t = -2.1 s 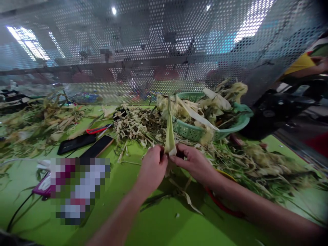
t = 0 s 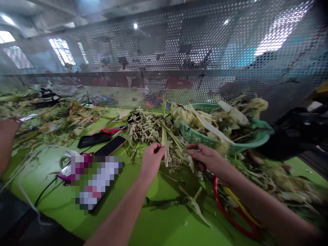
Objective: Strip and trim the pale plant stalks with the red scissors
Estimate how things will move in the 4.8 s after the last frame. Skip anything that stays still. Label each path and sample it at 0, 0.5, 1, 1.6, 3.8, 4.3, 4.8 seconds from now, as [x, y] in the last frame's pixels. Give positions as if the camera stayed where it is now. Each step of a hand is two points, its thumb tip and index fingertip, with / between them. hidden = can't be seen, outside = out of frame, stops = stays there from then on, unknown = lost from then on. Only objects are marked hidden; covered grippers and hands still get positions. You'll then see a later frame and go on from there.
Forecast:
scissors with red and yellow handles: [228, 200] [228, 200] [228, 200] [228, 200] [224, 190] [222, 188] hidden
pale tapered husk leaf: [165, 139] [175, 136] [160, 137] [165, 137] [177, 146] [171, 143] [171, 140]
left hand: [166, 147]/[166, 154] [170, 149]/[170, 150] [167, 145]/[165, 150] [173, 148]/[163, 137] [177, 150]/[177, 154] [181, 153]/[181, 157] [178, 152]/[180, 149]
right hand: [188, 150]/[186, 150] [175, 164]/[176, 168] [181, 152]/[176, 141] [187, 153]/[188, 152] [209, 188]/[200, 167] [202, 183]/[199, 171] unknown

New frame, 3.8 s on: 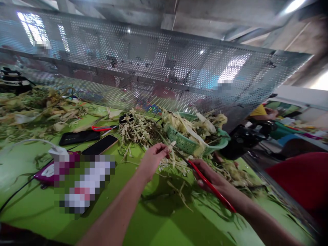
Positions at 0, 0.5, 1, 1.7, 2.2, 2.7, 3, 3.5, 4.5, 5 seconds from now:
scissors with red and yellow handles: [204, 179] [202, 178] hidden hidden [216, 175] stops
pale tapered husk leaf: [171, 146] [166, 142] [167, 140] [169, 136] [157, 135] [161, 137] [164, 136] [161, 136] [159, 134] [167, 135]
left hand: [171, 149]/[170, 152] [174, 151]/[173, 155] [172, 151]/[173, 148] [168, 143]/[167, 149] [168, 145]/[169, 149] [170, 148]/[167, 148] [171, 148]/[167, 148] [168, 149]/[164, 148] [170, 150]/[166, 148] [169, 150]/[167, 150]
right hand: [195, 178]/[187, 163] [189, 175]/[185, 166] unknown

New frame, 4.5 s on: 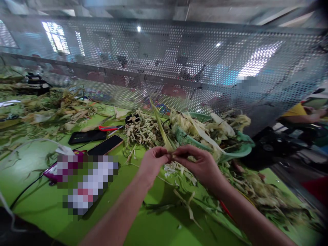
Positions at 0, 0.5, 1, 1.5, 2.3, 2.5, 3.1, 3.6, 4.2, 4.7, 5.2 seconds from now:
pale tapered husk leaf: [165, 137] [174, 138] [176, 139] [168, 139] [169, 140] [169, 140] [169, 142] [169, 141] [174, 142] [167, 143] [170, 141]
left hand: [177, 156]/[173, 154] [175, 156]/[173, 156] [178, 157]/[174, 158] [173, 156]/[171, 156] [173, 155]/[173, 158] [172, 157]/[172, 158] [176, 156]/[173, 159] [170, 157]/[169, 155] [175, 156]/[172, 158] [171, 155]/[169, 156] [173, 153]/[175, 157]

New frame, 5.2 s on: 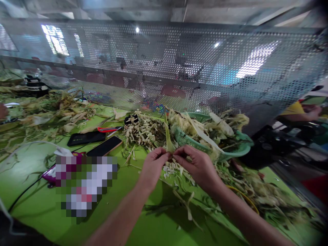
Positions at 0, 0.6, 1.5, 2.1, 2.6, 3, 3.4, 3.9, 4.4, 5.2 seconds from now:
scissors with red and yellow handles: [234, 194] [234, 194] [234, 194] [234, 194] [234, 194] [234, 194] [224, 197] [242, 198] [212, 193] [207, 188]
pale tapered husk leaf: [169, 141] [174, 142] [166, 144] [168, 144] [184, 146] [176, 148] [173, 146] [170, 144] [180, 146] [169, 155]
left hand: [172, 154]/[174, 157] [173, 156]/[171, 160] [169, 158]/[165, 156] [173, 157]/[171, 162] [173, 153]/[170, 154] [168, 151]/[168, 153] [167, 150]/[165, 152] [166, 149]/[164, 150] [171, 154]/[169, 155] [174, 155]/[172, 156]
right hand: [175, 156]/[175, 157] [174, 155]/[175, 156] [174, 159]/[171, 159] [174, 156]/[173, 149] [175, 153]/[175, 156] [189, 160]/[184, 159] [239, 206]/[218, 180] [234, 194]/[222, 173] [200, 189]/[191, 166] [193, 184]/[186, 169]

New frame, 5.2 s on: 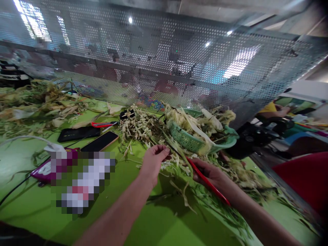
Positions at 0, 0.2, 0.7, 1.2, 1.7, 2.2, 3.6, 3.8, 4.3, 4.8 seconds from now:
scissors with red and yellow handles: [202, 176] [199, 168] [197, 172] stops
thin stalk with pale husk petals: [177, 191] [177, 191] [177, 191] [177, 191] [180, 189] [176, 160] [176, 159] [175, 158] [176, 158] [178, 157]
left hand: [172, 148]/[170, 149] [171, 147]/[170, 149] [174, 150]/[172, 150] [181, 164]/[179, 158] [184, 191]/[188, 188] [182, 164]/[179, 157] [188, 163]/[181, 159] [186, 161]/[180, 158] [184, 160]/[180, 159] [185, 161]/[184, 160]
right hand: [189, 174]/[182, 161] [192, 170]/[187, 156] [179, 154]/[175, 148] [183, 149]/[183, 150] [195, 145]/[195, 147] [190, 154]/[190, 158] [185, 161]/[187, 163] [184, 160]/[186, 162] [182, 155]/[185, 159] [185, 155]/[187, 159]

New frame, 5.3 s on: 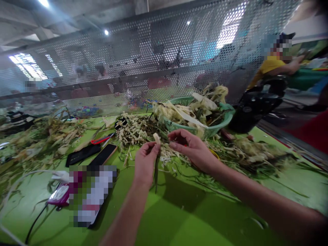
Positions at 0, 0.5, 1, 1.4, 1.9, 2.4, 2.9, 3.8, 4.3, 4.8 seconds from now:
thin stalk with pale husk petals: [157, 146] [156, 149] [159, 149] [163, 152] [164, 152] [164, 151] [165, 150] [150, 149] [151, 150] [163, 157]
left hand: [161, 145]/[160, 145] [157, 144]/[156, 146] [159, 146]/[158, 146] [167, 150]/[167, 150] [167, 148]/[166, 149] [167, 149]/[166, 151] [168, 150]/[166, 150] [153, 144]/[152, 143] [154, 145]/[153, 144] [167, 156]/[166, 154]
right hand: [170, 145]/[169, 141] [159, 157]/[161, 154] [165, 158]/[163, 157] [168, 150]/[166, 147] [168, 146]/[169, 147] [168, 149]/[168, 148] [173, 143]/[171, 142] [181, 170]/[181, 170] [180, 168]/[182, 169] [182, 155]/[186, 156]

